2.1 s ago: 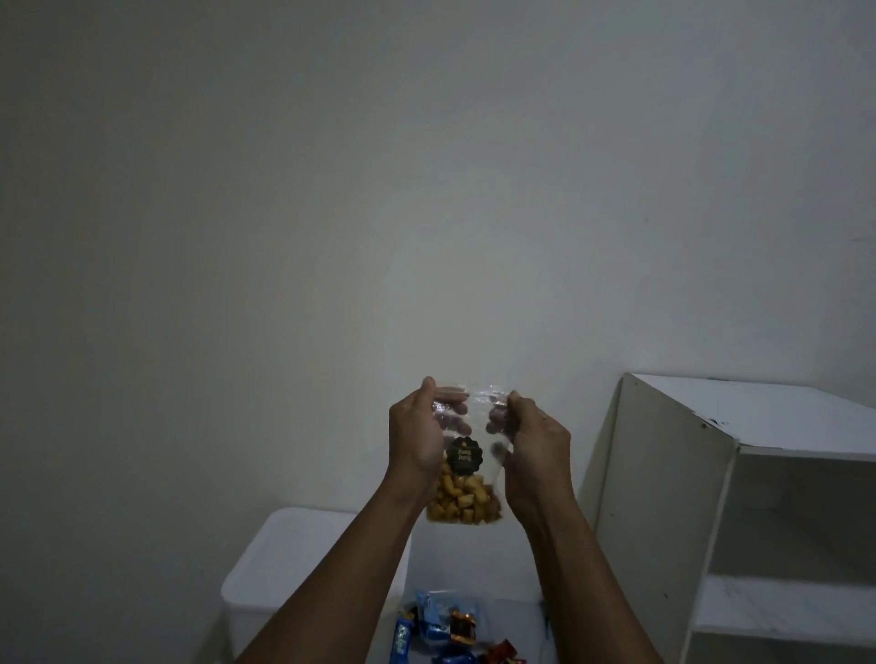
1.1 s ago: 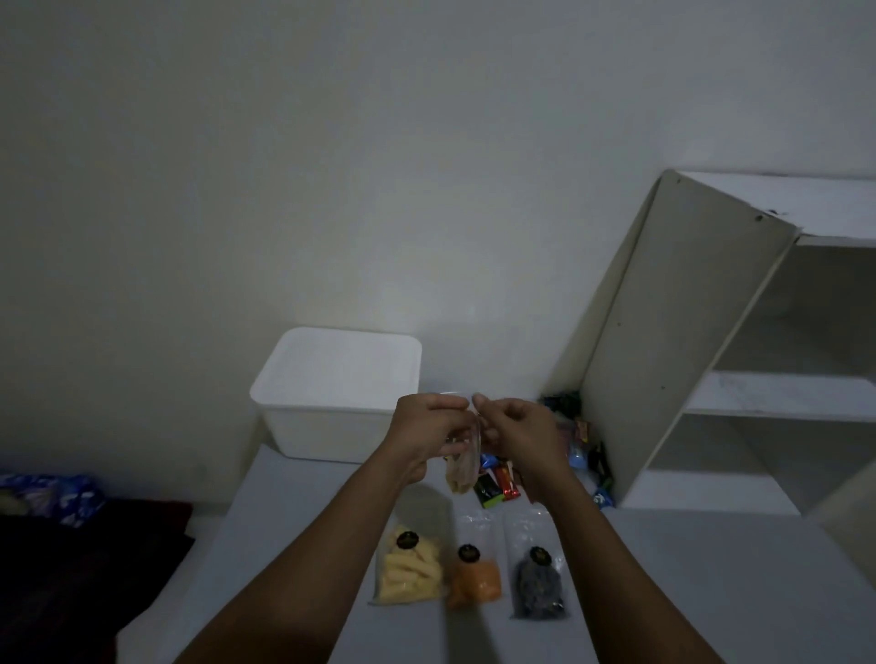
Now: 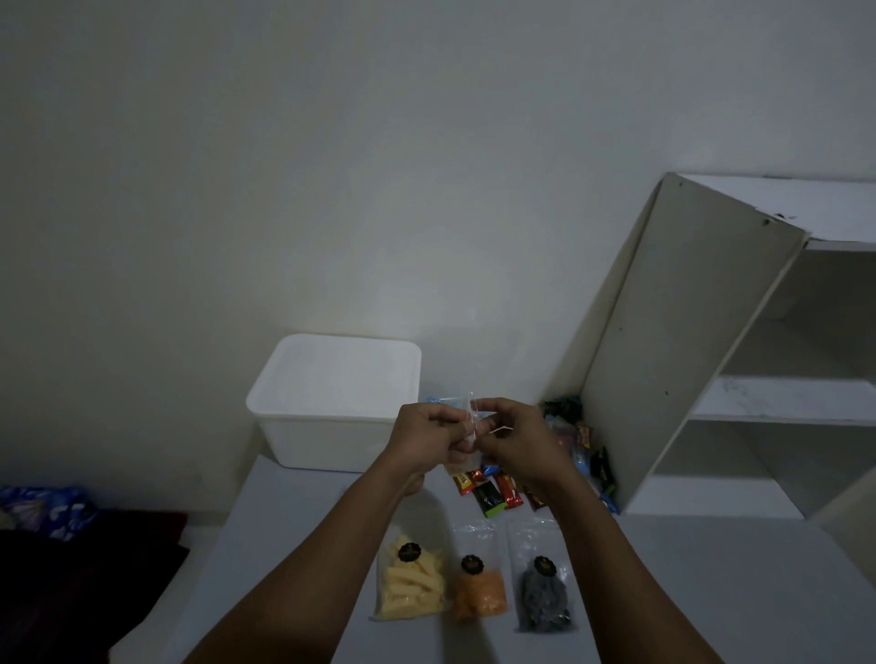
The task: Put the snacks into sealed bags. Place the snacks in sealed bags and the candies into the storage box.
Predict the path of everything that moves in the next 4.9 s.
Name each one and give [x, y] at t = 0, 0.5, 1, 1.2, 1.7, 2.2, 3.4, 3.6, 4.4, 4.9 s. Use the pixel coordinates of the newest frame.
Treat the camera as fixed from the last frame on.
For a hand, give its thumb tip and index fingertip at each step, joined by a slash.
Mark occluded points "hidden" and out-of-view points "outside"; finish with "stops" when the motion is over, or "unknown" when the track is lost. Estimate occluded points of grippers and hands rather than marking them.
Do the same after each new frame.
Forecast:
clear bag of golden-brown snacks: [465, 449] [469, 458] [472, 468] [504, 464] [577, 521] [616, 581] hidden hidden hidden hidden
left hand: [470, 427]/[469, 420] [463, 416]/[467, 411] [442, 410]/[442, 393] [496, 465]/[501, 443] [583, 527]/[560, 508] [623, 590]/[619, 585] [320, 426]/[264, 405] [290, 427]/[231, 397] [288, 415]/[265, 393] [277, 403]/[261, 375]
right hand: [472, 438]/[467, 408] [483, 459]/[459, 411] [509, 419]/[489, 421] [549, 408]/[533, 406] [596, 549]/[606, 526] [639, 613]/[640, 597] [371, 402]/[374, 389] [301, 403]/[311, 385] [292, 390]/[298, 370] [344, 401]/[399, 352]

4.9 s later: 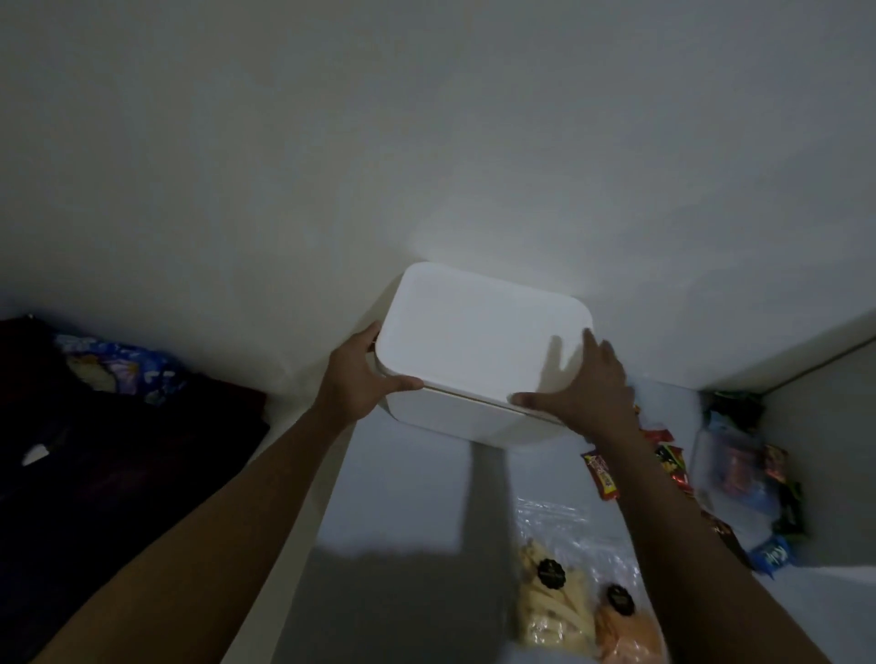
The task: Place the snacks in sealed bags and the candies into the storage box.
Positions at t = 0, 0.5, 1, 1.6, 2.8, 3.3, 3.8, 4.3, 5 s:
clear bag of yellow stick snacks: [552, 586] [552, 586] [552, 586] [552, 586] [552, 586] [552, 586] [558, 581] [623, 549] [609, 357]
clear bag of orange snacks: [624, 616] [624, 616] [624, 616] [624, 616] [624, 616] [624, 616] [614, 618] [688, 535] [680, 338]
white storage box lid: [486, 335] [489, 334] [507, 291] [397, 513] [378, 615] [411, 604] stops
left hand: [422, 386]/[396, 334] [420, 391]/[402, 345] [419, 387]/[384, 278] [306, 625]/[262, 521] [441, 629]/[425, 579] [609, 625]/[569, 546] [595, 611]/[564, 565] [626, 557]/[641, 493] [614, 340]/[581, 262]
right hand: [512, 398]/[584, 330] [542, 410]/[594, 350] [543, 409]/[611, 337] [436, 653]/[496, 566] outside/[536, 640] [656, 649]/[653, 657] [630, 651]/[633, 582] [689, 570]/[703, 530] [714, 350]/[781, 311]

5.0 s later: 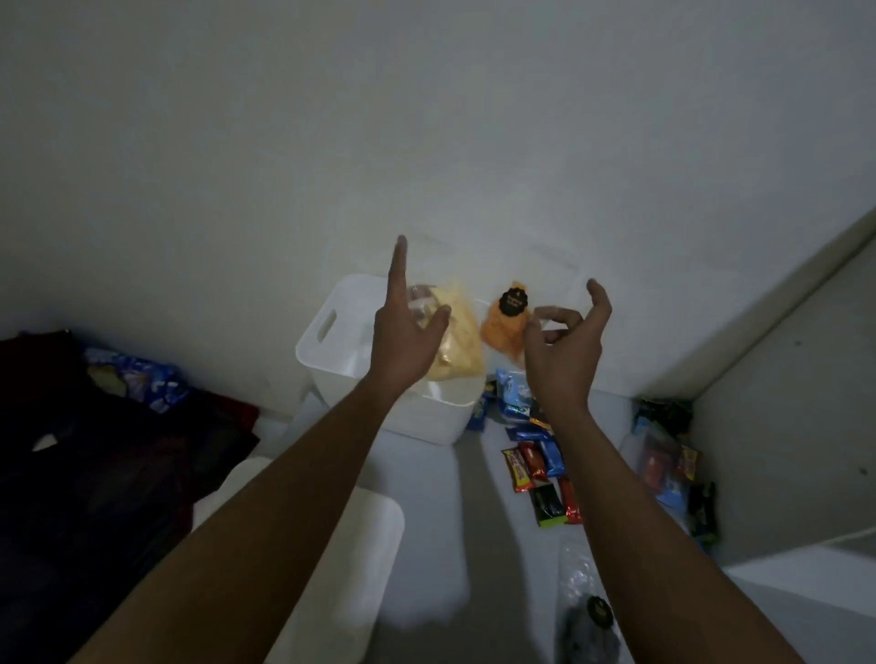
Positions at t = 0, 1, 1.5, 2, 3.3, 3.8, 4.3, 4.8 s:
clear bag of golden-brown snacks: hidden hidden hidden hidden outside [693, 578] [565, 380] [424, 365]
clear bag of yellow stick snacks: [449, 326] [443, 338] [459, 353] [449, 359] stops
clear bag of orange snacks: [513, 312] [451, 351] hidden hidden hidden hidden hidden hidden
clear bag of dark snacks: [591, 619] [591, 619] [591, 619] [591, 619] [595, 605] [583, 543] [472, 362] [398, 326]
left hand: [447, 309]/[404, 243] [449, 358]/[439, 339] [460, 372]/[461, 357] [553, 383]/[550, 340] [616, 650]/[633, 602] [603, 561]/[590, 535] [473, 363]/[458, 349] [393, 316]/[395, 338]
right hand: [534, 319]/[588, 286] [454, 347]/[443, 351] [498, 324]/[505, 319] [607, 396]/[604, 384] outside/[701, 660] [693, 584]/[696, 561] [588, 383]/[595, 374] [436, 337]/[434, 363]

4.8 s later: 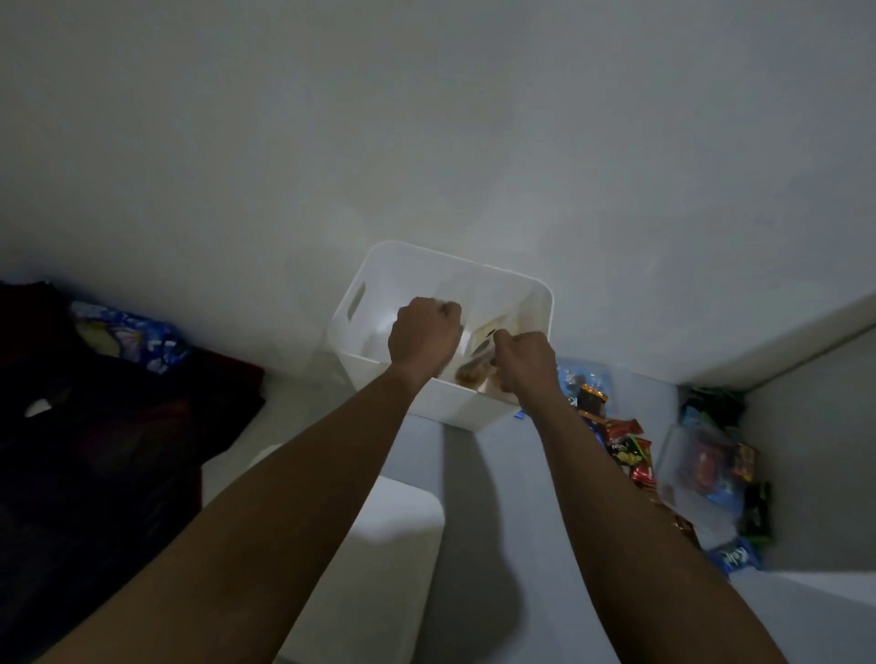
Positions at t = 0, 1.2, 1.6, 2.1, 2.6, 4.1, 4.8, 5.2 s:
clear container of light blue candies: [583, 387] [583, 387] [583, 387] [574, 383] [600, 393] [549, 627] outside [552, 662]
clear container of red and blue candies: [704, 474] [704, 474] [705, 469] [690, 467] [692, 443] [602, 588] [551, 620] [552, 616]
left hand: [447, 302]/[448, 327] [574, 316]/[576, 296] [616, 381]/[600, 353] [588, 375]/[556, 363] [596, 374]/[575, 354] [519, 622]/[524, 610] [533, 630]/[540, 607] outside/[537, 580]
right hand: [498, 329]/[492, 357] [609, 382]/[600, 378] [719, 472]/[736, 488] [699, 477]/[729, 488] [698, 453]/[729, 454] [595, 652]/[624, 603] outside/[596, 635] [577, 654]/[589, 622]

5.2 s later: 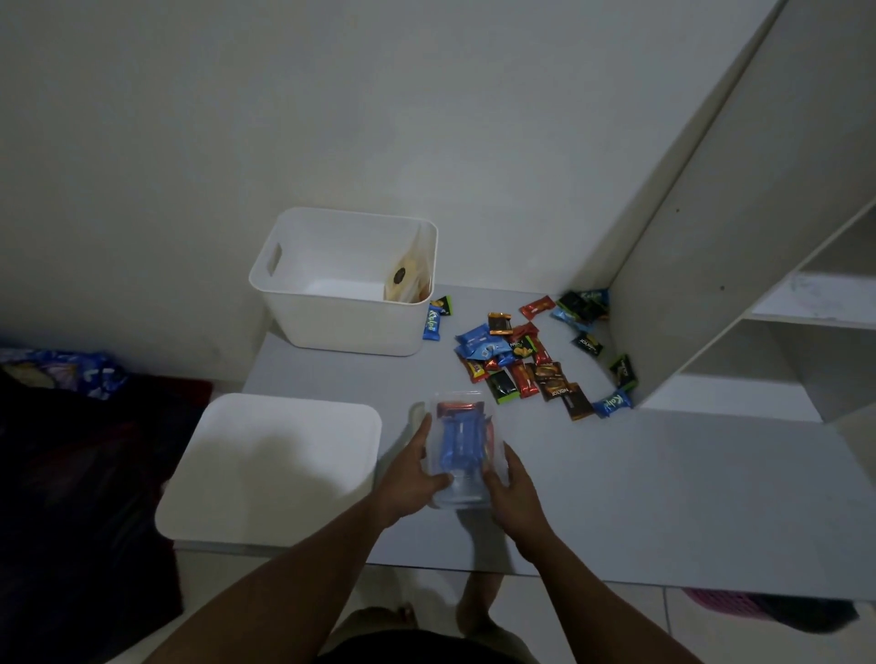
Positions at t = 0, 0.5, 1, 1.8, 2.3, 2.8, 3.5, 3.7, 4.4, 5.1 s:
clear container of light blue candies: [458, 463] [449, 310] [343, 200] [333, 302] [326, 305] [317, 292] stops
clear container of red and blue candies: [460, 442] [446, 289] [331, 171] [325, 282] [321, 290] [314, 279] [313, 289] stops
left hand: [464, 470]/[446, 420] [430, 335]/[409, 268] [318, 211]/[296, 141] [308, 296]/[312, 259] [322, 286]/[318, 273] [322, 284]/[323, 272] [438, 285]/[427, 259] [470, 347]/[456, 313] [478, 390]/[511, 328] [492, 358]/[499, 334]
right hand: [480, 460]/[489, 441] [454, 345]/[474, 293] [334, 223]/[372, 160] [333, 312]/[348, 276] [332, 297]/[342, 265] [350, 278]/[351, 253] [481, 307]/[487, 284] [510, 368]/[514, 348] [510, 381]/[540, 331] [519, 356]/[522, 340]

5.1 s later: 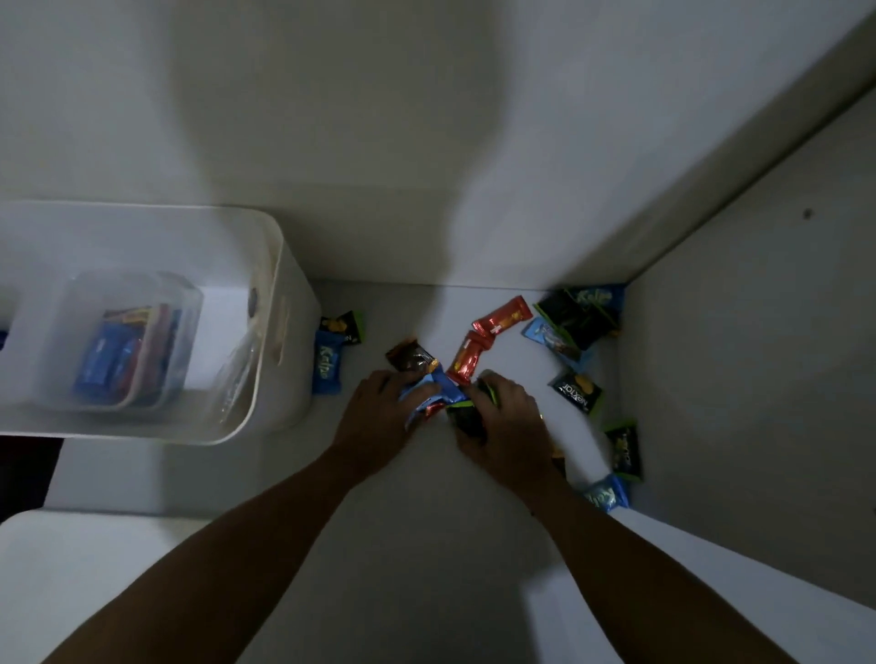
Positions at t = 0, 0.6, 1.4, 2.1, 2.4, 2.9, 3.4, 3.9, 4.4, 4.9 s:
bunch of mostly blue wrapped candies: [418, 390] [414, 390] [97, 298] [187, 342] [198, 369] stops
bunch of red, black and green wrapped candies: [482, 408] [518, 346] [128, 239] [209, 282] [225, 324] stops
bunch of red, yellow and blue wrapped candies: hidden hidden hidden hidden hidden [316, 415] [352, 392] [447, 362] [485, 341] [417, 336]
bunch of dark green, brown and blue wrapped candies: [580, 359] [580, 359] [580, 359] [580, 359] [580, 359] [580, 359] [576, 407] [565, 359] [553, 348] [529, 421]
left hand: [420, 421]/[433, 383] [418, 398]/[421, 376] [18, 336]/[12, 309] [131, 369]/[137, 333] [131, 339]/[131, 296] [414, 401]/[397, 331] [406, 439]/[360, 367] [479, 401]/[455, 310] [509, 380]/[511, 318] [445, 376]/[434, 326]
right hand: [460, 426]/[470, 386] [490, 387]/[507, 351] [21, 306]/[27, 282] [126, 267]/[141, 272] [166, 240]/[215, 223] [518, 414]/[563, 414] [500, 466]/[588, 433] [507, 392]/[571, 334] [515, 356]/[563, 302] [495, 489]/[532, 382]

